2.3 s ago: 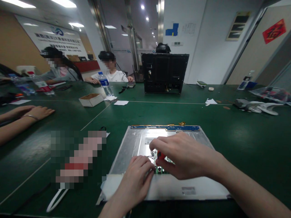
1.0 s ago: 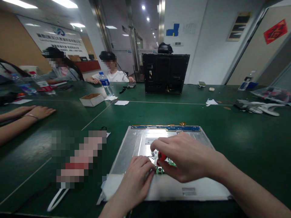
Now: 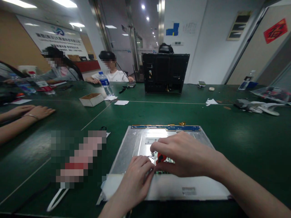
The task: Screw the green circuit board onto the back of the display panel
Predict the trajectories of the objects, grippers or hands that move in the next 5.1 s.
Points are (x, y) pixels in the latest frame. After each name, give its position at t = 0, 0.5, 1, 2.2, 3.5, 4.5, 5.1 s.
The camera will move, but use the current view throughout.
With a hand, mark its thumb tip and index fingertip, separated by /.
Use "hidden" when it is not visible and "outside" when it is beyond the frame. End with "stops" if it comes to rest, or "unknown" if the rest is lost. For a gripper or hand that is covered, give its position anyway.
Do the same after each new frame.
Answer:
right hand: (126, 167)/(125, 160) (125, 164)/(125, 158) (125, 163)/(125, 157) (125, 163)/(126, 158) (124, 163)/(121, 156) (125, 166)/(123, 157) (122, 162)/(124, 157)

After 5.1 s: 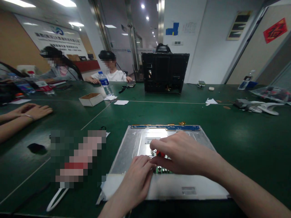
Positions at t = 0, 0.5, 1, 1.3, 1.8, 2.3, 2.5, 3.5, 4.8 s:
right hand: (122, 162)/(124, 157) (124, 159)/(125, 156) (123, 158)/(126, 155) (125, 161)/(124, 154) (124, 168)/(123, 158) (123, 167)/(125, 160) (124, 162)/(124, 158) (125, 169)/(123, 159) (125, 162)/(123, 155)

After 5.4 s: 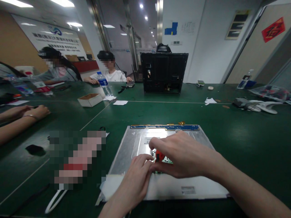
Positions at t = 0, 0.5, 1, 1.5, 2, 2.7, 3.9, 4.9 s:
right hand: (122, 166)/(123, 156) (122, 161)/(122, 155) (120, 163)/(124, 158) (125, 164)/(123, 156) (125, 166)/(122, 158) (125, 163)/(125, 158) (126, 163)/(124, 157) (126, 161)/(124, 158)

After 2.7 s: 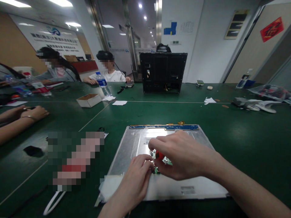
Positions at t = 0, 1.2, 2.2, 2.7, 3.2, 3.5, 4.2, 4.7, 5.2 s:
right hand: (125, 164)/(124, 158) (125, 163)/(123, 157) (126, 161)/(123, 158) (126, 161)/(123, 158) (122, 162)/(121, 156) stops

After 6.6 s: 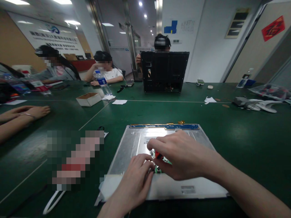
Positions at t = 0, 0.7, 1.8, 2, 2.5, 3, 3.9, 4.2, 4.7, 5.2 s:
red and black screwdriver: (158, 155) (160, 153) (158, 155) (158, 155) (158, 155) (160, 154) (182, 133) (197, 141) (197, 143) (193, 141)
left hand: (117, 173)/(122, 172) (117, 173)/(122, 171) (117, 173)/(122, 171) (117, 172)/(123, 168) (117, 173)/(123, 169) (117, 173)/(123, 169) (113, 163)/(114, 153) (112, 156)/(110, 143) (109, 156)/(108, 143) (110, 143)/(109, 142)
right hand: (125, 161)/(122, 156) (121, 160)/(120, 154) (120, 161)/(121, 155) (120, 163)/(121, 156) (121, 161)/(121, 156) (121, 160)/(121, 155) (148, 136)/(152, 132) (163, 141)/(158, 143) (162, 143)/(158, 147) (157, 141)/(154, 146)

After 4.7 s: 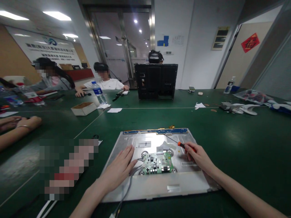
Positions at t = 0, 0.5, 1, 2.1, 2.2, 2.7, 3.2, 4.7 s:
red and black screwdriver: (180, 144) (177, 143) (169, 133) (172, 133) (172, 133) (173, 131) (174, 133) (169, 129)
small metal screw: (145, 144) (145, 144) hidden hidden hidden hidden hidden (168, 151)
left hand: (102, 162)/(102, 150) (103, 149)/(103, 149) (106, 144)/(108, 146) (132, 151)/(133, 153) stops
right hand: (150, 146)/(148, 150) (147, 145)/(145, 150) (137, 134)/(137, 141) (143, 135)/(142, 141) (143, 135)/(143, 141) (144, 133)/(145, 140) (144, 134)/(144, 135) (133, 132)/(132, 124)

